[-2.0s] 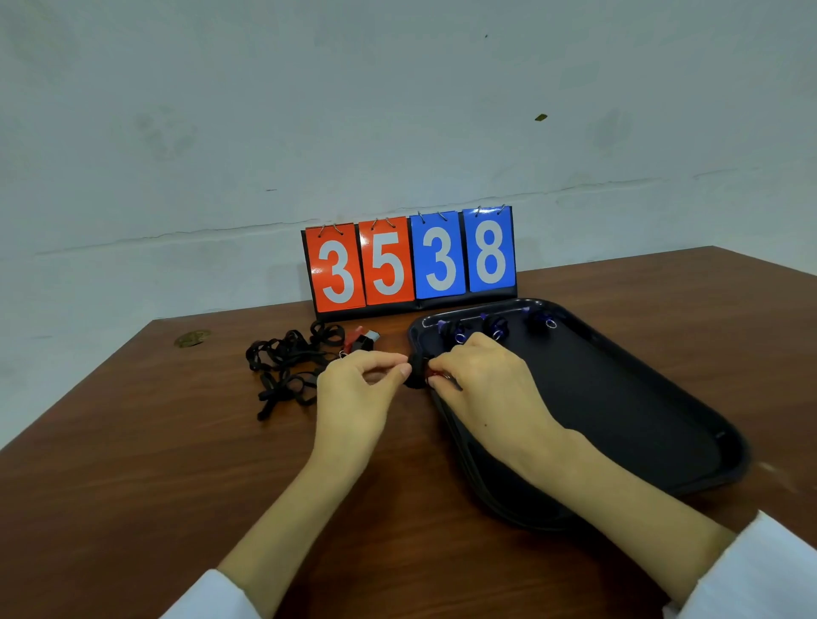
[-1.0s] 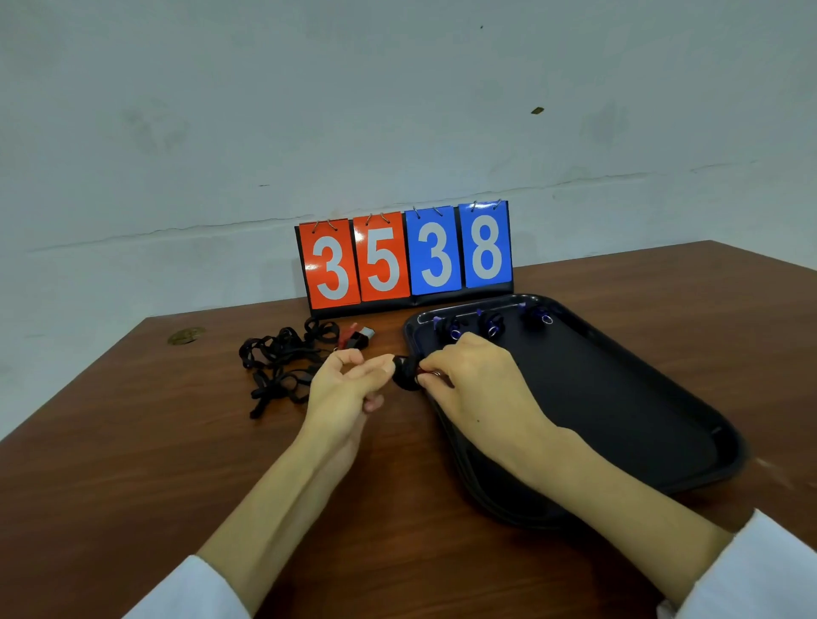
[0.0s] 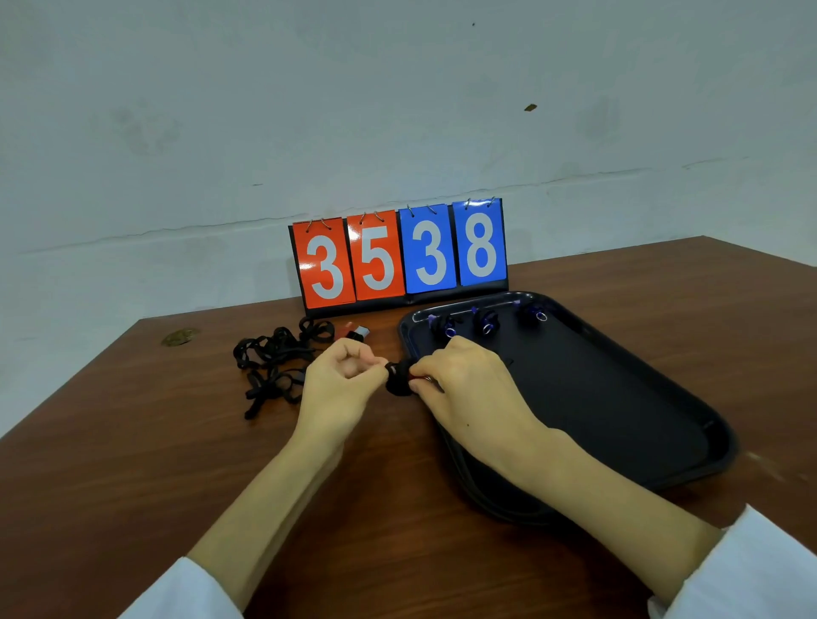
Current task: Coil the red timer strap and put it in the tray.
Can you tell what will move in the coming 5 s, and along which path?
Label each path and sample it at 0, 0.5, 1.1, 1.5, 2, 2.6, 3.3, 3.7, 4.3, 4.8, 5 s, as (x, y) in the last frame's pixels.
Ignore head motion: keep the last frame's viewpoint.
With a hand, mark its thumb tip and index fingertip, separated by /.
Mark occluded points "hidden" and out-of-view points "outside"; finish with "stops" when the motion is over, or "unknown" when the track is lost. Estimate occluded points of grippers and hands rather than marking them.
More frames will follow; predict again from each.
red whistle with black strap: (400, 376) (404, 373) (404, 369) (403, 362) (399, 377) (403, 375) (399, 375) (451, 331) (523, 345) stops
red whistle with black strap: (347, 328) (347, 328) (347, 328) (347, 328) (347, 328) (347, 328) (347, 328) (347, 328) (347, 328) (347, 328) (332, 335)
left hand: (385, 364)/(379, 359) (388, 366)/(403, 356) (388, 358)/(406, 343) (389, 352)/(390, 340) (387, 364)/(392, 368) (392, 360)/(400, 359) (380, 352)/(389, 362) (386, 346)/(370, 322) (336, 353)/(332, 331) (313, 360)/(311, 339) (310, 363)/(309, 342)
right hand: (411, 386)/(413, 380) (416, 379)/(415, 372) (418, 375)/(416, 366) (418, 374)/(416, 357) (412, 390)/(416, 386) (414, 375)/(410, 362) (401, 360)/(409, 344) (440, 343)/(444, 307) (506, 350)/(527, 326) (389, 335)/(395, 327) (333, 325)/(347, 334)

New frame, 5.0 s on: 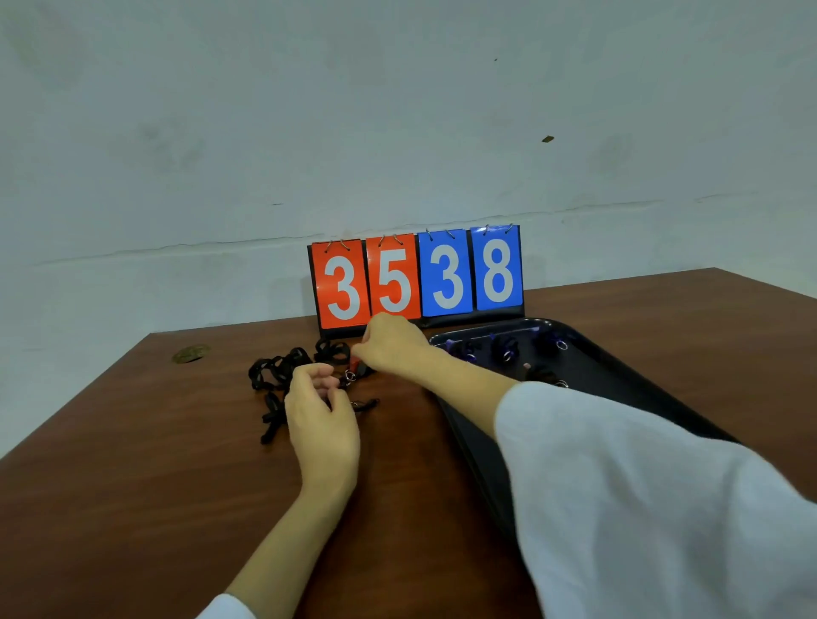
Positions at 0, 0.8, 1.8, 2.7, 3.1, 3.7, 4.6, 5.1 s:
red whistle with black strap: (356, 359) (362, 310) (490, 298) (479, 316) (441, 340) (463, 358) (445, 354) (455, 375)
left hand: (332, 387)/(333, 366) (343, 386)/(351, 369) (355, 373)/(363, 374) (361, 408)/(368, 363) (436, 384)/(415, 330) (421, 388)/(436, 391) (429, 378)/(443, 399) (453, 398)/(462, 398)
right hand: (355, 348)/(368, 358) (353, 313)/(365, 299) (493, 293)/(455, 283) (476, 310)/(481, 297) (442, 340)/(424, 341) (467, 362)/(461, 332) (454, 371)/(449, 366) (458, 382)/(458, 364)

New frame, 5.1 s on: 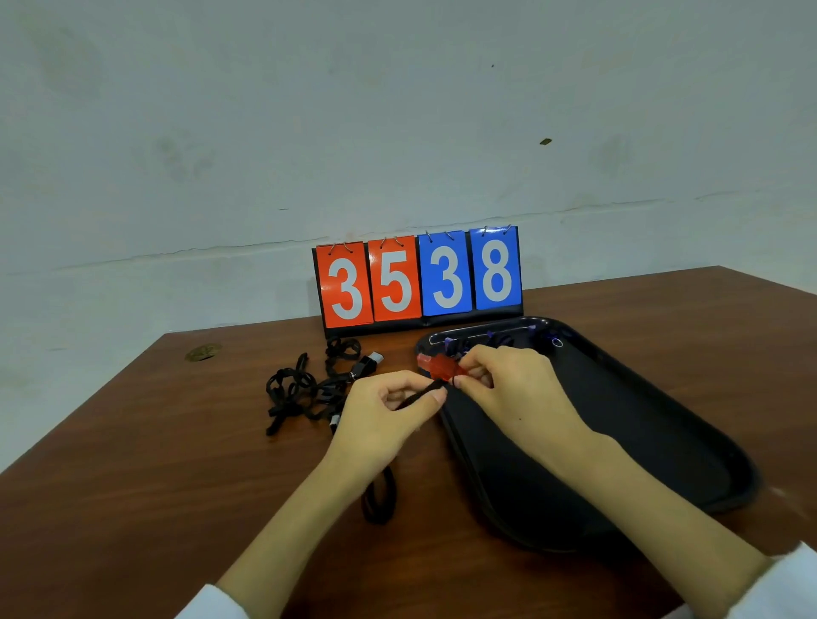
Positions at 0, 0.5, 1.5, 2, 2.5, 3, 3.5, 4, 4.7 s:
red whistle with black strap: (440, 368) (417, 434) (443, 348) (435, 388) (408, 442) (411, 382) (422, 360) (446, 354) (402, 447)
left hand: (441, 390)/(449, 390) (429, 393)/(423, 401) (435, 379)/(438, 410) (418, 358)/(448, 369) (384, 383)/(411, 346) (377, 383)/(379, 396) (414, 378)/(435, 391) (446, 384)/(458, 418) (361, 360)/(417, 366)
right hand: (448, 376)/(449, 359) (436, 433)/(429, 425) (459, 361)/(458, 354) (446, 393)/(446, 383) (423, 438)/(418, 431) (433, 395)/(428, 391) (443, 378)/(433, 375) (464, 363)/(460, 358) (420, 444)/(417, 439)

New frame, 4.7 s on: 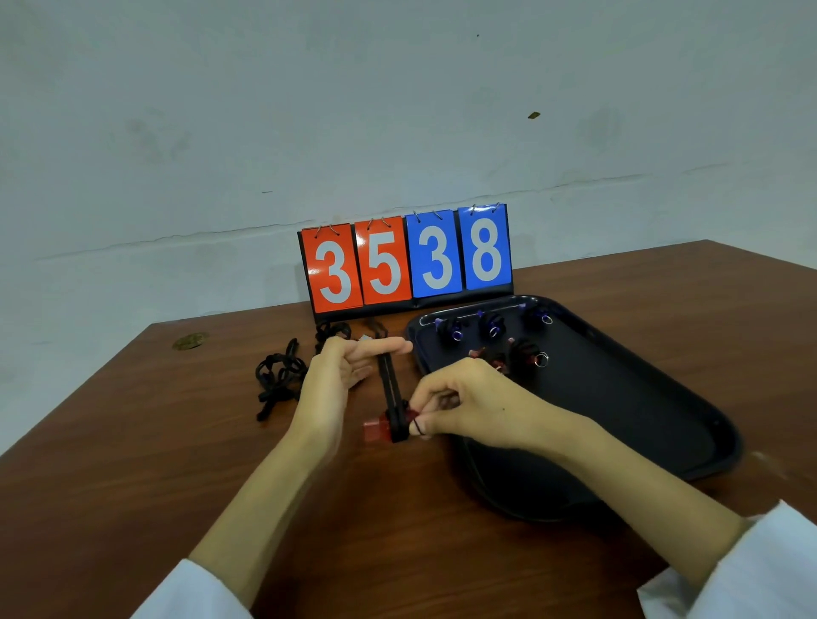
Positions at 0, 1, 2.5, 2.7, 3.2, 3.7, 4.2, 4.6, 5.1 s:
red whistle with black strap: (393, 426) (438, 339) (413, 338) (419, 329) (414, 336) (415, 338) (412, 339) (413, 337) (416, 331)
left hand: (349, 342)/(406, 346) (443, 369)/(443, 396) (397, 355)/(404, 338) (404, 353)/(402, 321) (395, 337)/(395, 324) (394, 352)/(398, 342) (392, 339)/(394, 322) (394, 345)/(394, 314) (393, 340)/(399, 325)
right hand: (411, 423)/(408, 418) (451, 346)/(450, 343) (426, 358)/(416, 359) (430, 350)/(416, 348) (423, 355)/(405, 359) (422, 360)/(405, 360) (420, 363)/(398, 363) (422, 361)/(403, 358) (423, 354)/(401, 350)

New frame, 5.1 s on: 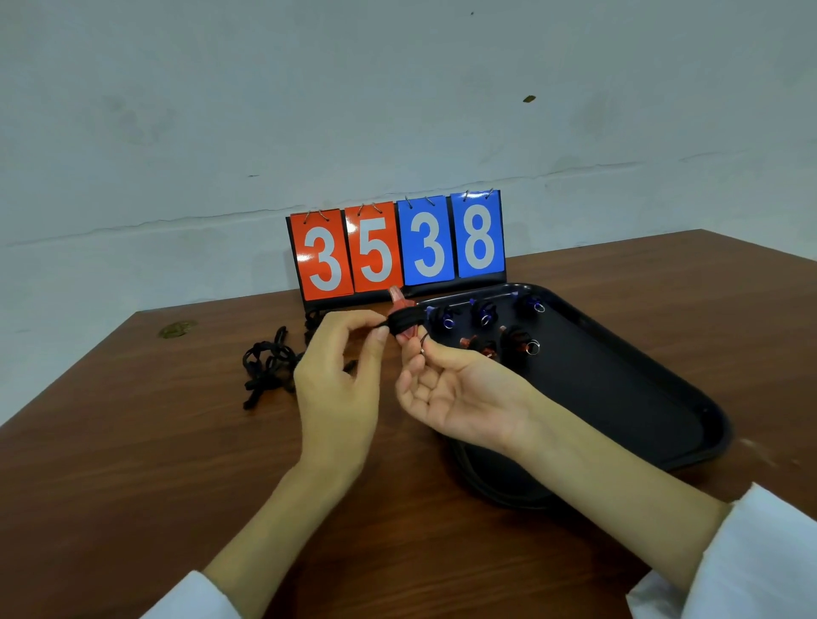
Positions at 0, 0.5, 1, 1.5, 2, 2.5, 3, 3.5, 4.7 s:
red whistle with black strap: (405, 318) (407, 314) (402, 320) (399, 327) (397, 331) (402, 347) (398, 344) (396, 339) (412, 322)
left hand: (381, 327)/(386, 311) (387, 332)/(387, 309) (380, 329)/(382, 305) (378, 335)/(384, 319) (375, 323)/(378, 303) (378, 360)/(384, 341) (381, 340)/(395, 344) (385, 353)/(397, 347) (400, 349)/(373, 306)
right hand: (411, 341)/(389, 337) (415, 333)/(396, 331) (411, 342)/(391, 343) (408, 350)/(392, 347) (404, 352)/(388, 352) (403, 369)/(397, 367) (403, 364)/(393, 365) (411, 363)/(400, 366) (434, 339)/(423, 340)

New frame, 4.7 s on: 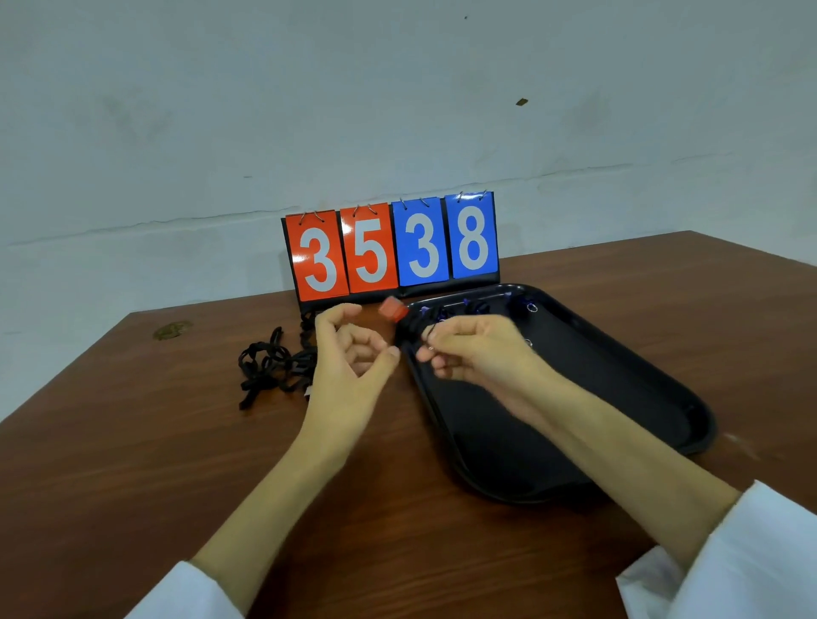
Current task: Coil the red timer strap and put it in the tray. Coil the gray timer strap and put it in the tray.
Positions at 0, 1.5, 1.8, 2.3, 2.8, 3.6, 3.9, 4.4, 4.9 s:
red whistle with black strap: (407, 322) (550, 334) stops
gray whistle with black strap: (309, 388) (309, 388) (317, 368) (332, 332) (348, 316) (474, 247) (439, 259) (433, 271) (423, 325)
left hand: (395, 349)/(368, 307) (271, 360)/(266, 340) (321, 355)/(305, 357) (334, 332)/(325, 305) (353, 342)/(346, 290) (240, 354)/(253, 357) (312, 385)/(310, 339) (402, 351)/(400, 334) (384, 357)/(393, 370)
right hand: (428, 339)/(417, 340) (452, 342)/(449, 326) (417, 320)/(409, 305) (336, 354)/(332, 328) (340, 318)/(336, 347) (470, 251)/(476, 256) (434, 268)/(413, 276) (432, 285)/(409, 283) (429, 340)/(426, 326)

